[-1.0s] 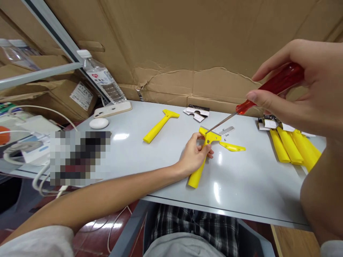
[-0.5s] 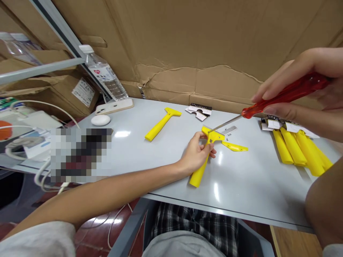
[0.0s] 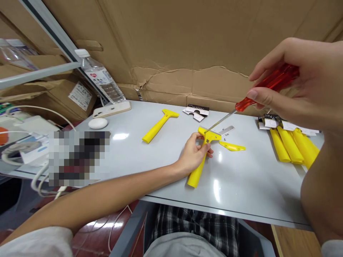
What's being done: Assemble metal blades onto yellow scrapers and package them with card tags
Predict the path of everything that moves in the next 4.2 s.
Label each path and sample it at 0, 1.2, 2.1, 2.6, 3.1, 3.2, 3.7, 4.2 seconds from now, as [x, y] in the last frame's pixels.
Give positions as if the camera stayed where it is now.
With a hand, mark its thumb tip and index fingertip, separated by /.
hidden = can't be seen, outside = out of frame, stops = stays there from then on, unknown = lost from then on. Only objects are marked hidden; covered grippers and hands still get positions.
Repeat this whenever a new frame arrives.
red-handled screwdriver: [250, 101] hidden hidden [263, 115] [242, 136] [242, 136] [249, 148] [249, 148]
yellow scraper with metal blade: [202, 157] [201, 157] [201, 156] [198, 153] [198, 152] [199, 153] [199, 145] [217, 149]
left hand: [214, 143]/[206, 138] [215, 143]/[207, 137] [213, 141]/[206, 135] [204, 138]/[201, 133] [206, 137]/[204, 132] [207, 136]/[206, 132] [206, 127]/[202, 125] [210, 133]/[205, 127]

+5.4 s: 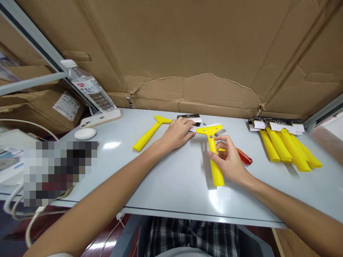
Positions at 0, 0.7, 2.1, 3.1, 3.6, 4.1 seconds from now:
yellow scraper with metal blade: [214, 153] [213, 154] [231, 133] [240, 134] [235, 135] [224, 126]
black and white card tag: [191, 121] [193, 121] [209, 135] [211, 141] [214, 142] [214, 136]
left hand: [193, 131]/[194, 125] [186, 121]/[183, 110] [198, 145]/[202, 141] [211, 144]/[209, 139] [215, 144]/[209, 134] [212, 135]/[204, 129]
right hand: [207, 153]/[214, 142] [208, 152]/[213, 142] [227, 133]/[236, 125] [224, 132]/[231, 131] [229, 134]/[226, 132] [215, 148]/[227, 122]

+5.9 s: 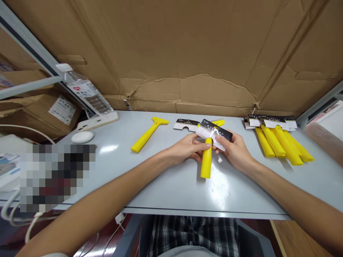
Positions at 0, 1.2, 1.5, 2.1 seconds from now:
yellow scraper with metal blade: [208, 149] [210, 146] [209, 149] [209, 160]
black and white card tag: [214, 134] [219, 130] [222, 128] [208, 131]
left hand: [214, 144]/[212, 141] [216, 161]/[213, 148] [215, 162]/[212, 152] [208, 133]/[200, 130]
right hand: [215, 136]/[214, 134] [220, 130]/[220, 129] [224, 127]/[225, 130] [210, 144]/[210, 134]

